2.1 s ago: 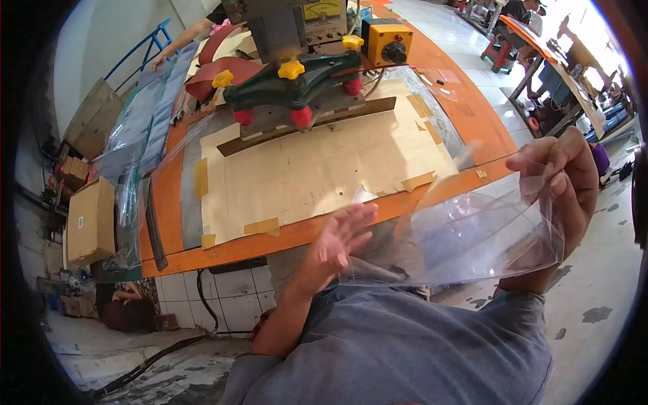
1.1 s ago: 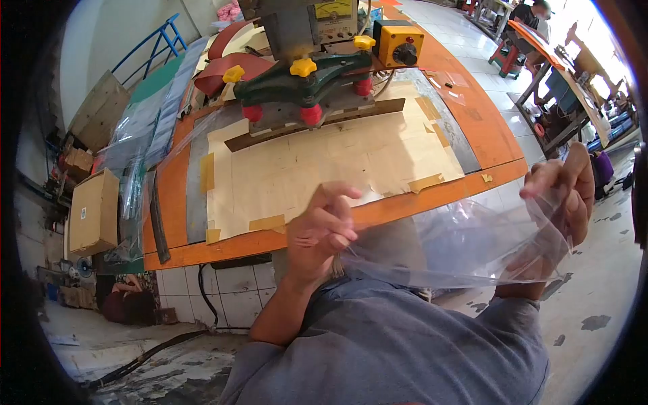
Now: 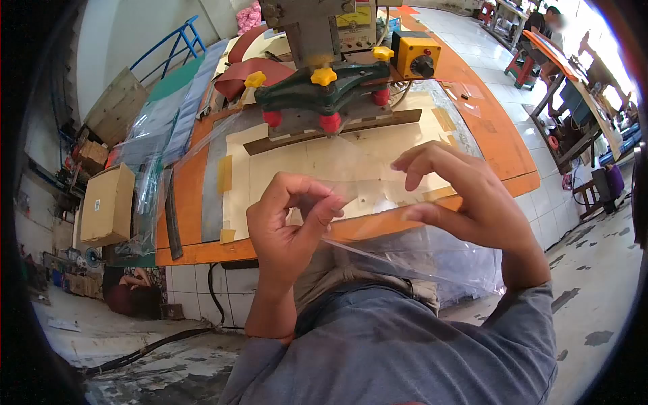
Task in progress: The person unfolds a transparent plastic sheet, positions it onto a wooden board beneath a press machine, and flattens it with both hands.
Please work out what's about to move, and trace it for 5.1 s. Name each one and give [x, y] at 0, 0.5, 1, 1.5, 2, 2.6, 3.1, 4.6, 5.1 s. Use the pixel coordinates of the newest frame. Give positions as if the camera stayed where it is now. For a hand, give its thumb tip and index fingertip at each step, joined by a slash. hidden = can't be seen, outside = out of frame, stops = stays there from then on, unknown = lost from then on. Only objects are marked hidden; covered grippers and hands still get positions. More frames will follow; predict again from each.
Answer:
transparent plastic sheet: [395, 218] [373, 217] [375, 221] [378, 221] [377, 218] [392, 208] [391, 224] [376, 233] [366, 241]
left hand: [336, 197]/[320, 193] [309, 204]/[296, 194] [313, 203]/[311, 186] [309, 200]/[317, 192] [310, 200]/[321, 190] [320, 219]/[319, 220] [320, 243]/[336, 216] [303, 192]/[312, 196] [226, 200]/[237, 200]
right hand: [411, 208]/[416, 180] [405, 188]/[428, 189] [408, 195]/[416, 179] [412, 198]/[418, 202] [412, 187]/[419, 199] [444, 175]/[445, 180] [425, 194]/[427, 207] [420, 224]/[424, 216] [447, 219]/[437, 218]

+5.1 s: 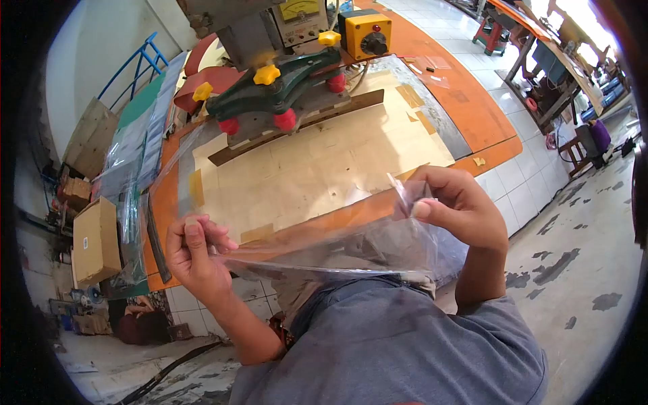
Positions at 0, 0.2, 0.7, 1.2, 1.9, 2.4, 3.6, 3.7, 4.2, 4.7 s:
transparent plastic sheet: [329, 243] [326, 234] [335, 243] [332, 263] [325, 230] [317, 239] [325, 235] [325, 236] [321, 230] [335, 222]
left hand: [187, 222]/[199, 219] [182, 225]/[194, 221] [199, 218]/[213, 217] [189, 230]/[204, 230] [182, 241]/[193, 234] [183, 234]/[192, 227] [178, 237]/[186, 234] [178, 236]/[186, 232] [198, 226]/[211, 221] [219, 215]/[236, 213]
right hand: [414, 207]/[405, 206] [403, 205]/[401, 205] [414, 225]/[403, 200] [442, 282]/[420, 258] [400, 197]/[406, 196] [393, 196]/[406, 202] [413, 190]/[409, 198] [413, 191]/[412, 196] [449, 167]/[447, 178] [464, 154]/[462, 171]

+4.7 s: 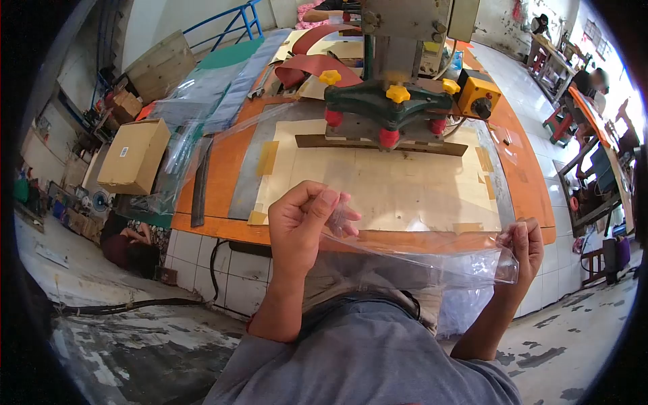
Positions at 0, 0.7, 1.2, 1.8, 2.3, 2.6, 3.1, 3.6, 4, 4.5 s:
transparent plastic sheet: [420, 238] [431, 235] [457, 245] [399, 226] [400, 215] stops
left hand: [327, 191]/[338, 197] [337, 192]/[341, 205] [363, 193]/[363, 206] [343, 169]/[331, 172] [342, 169]/[340, 165] [342, 177]/[353, 168] [340, 178]/[354, 170] [335, 180]/[354, 169] stops
right hand: [523, 224]/[516, 237] [525, 225]/[518, 233] [550, 213]/[544, 217] [453, 172]/[455, 173] [451, 174]/[448, 165] [453, 180]/[442, 171] [455, 179]/[450, 166] [447, 196]/[452, 187] [448, 199]/[452, 186] [449, 200]/[450, 179]

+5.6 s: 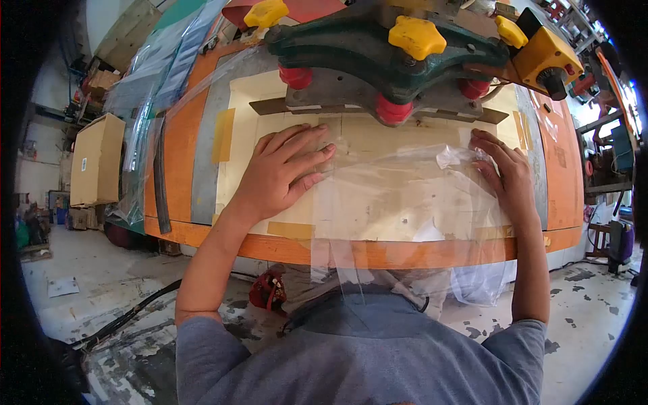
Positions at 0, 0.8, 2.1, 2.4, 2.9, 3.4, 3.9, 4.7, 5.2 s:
transparent plastic sheet: [405, 208] [405, 204] [416, 198] [417, 198] [417, 197] [416, 194] [408, 195] stops
left hand: [319, 180]/[332, 151] [322, 177]/[331, 145] [321, 163]/[332, 139] [320, 164]/[328, 139] [321, 168]/[328, 138] stops
right hand: [477, 164]/[478, 143] [478, 158]/[479, 140] [479, 156]/[480, 141] [477, 153]/[478, 138] [478, 152]/[479, 136] [477, 150]/[479, 131] [477, 149]/[476, 129] [478, 146]/[476, 126] [479, 149]/[478, 134]

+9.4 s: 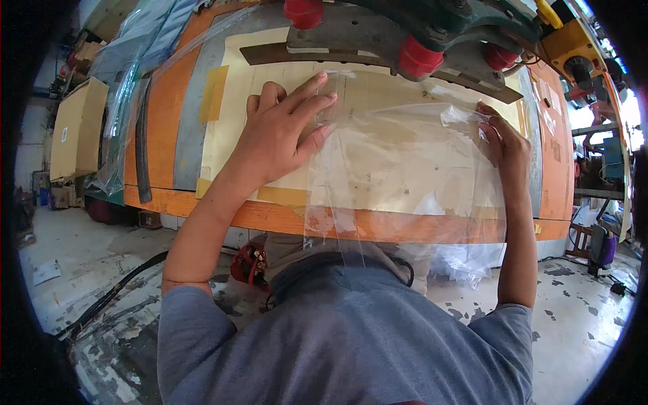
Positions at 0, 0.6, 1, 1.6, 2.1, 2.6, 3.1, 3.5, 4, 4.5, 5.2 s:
transparent plastic sheet: [408, 171] [407, 169] [413, 176] [401, 168] [410, 175] [419, 174] [421, 163] [412, 173] [404, 177] stops
left hand: [319, 135]/[329, 101] [320, 134]/[329, 101] [322, 135]/[333, 100] [321, 146]/[331, 104] [317, 144]/[328, 106] [320, 139]/[327, 107] [318, 136]/[325, 106] [313, 137]/[325, 105] [315, 148]/[324, 108] [319, 147]/[324, 111] [319, 143]/[323, 112]
right hand: [482, 126]/[483, 111] [482, 125]/[484, 113] [490, 138]/[484, 120] [482, 154]/[481, 131] [482, 157]/[480, 134] [480, 160]/[479, 139] [486, 157]/[486, 137] stops

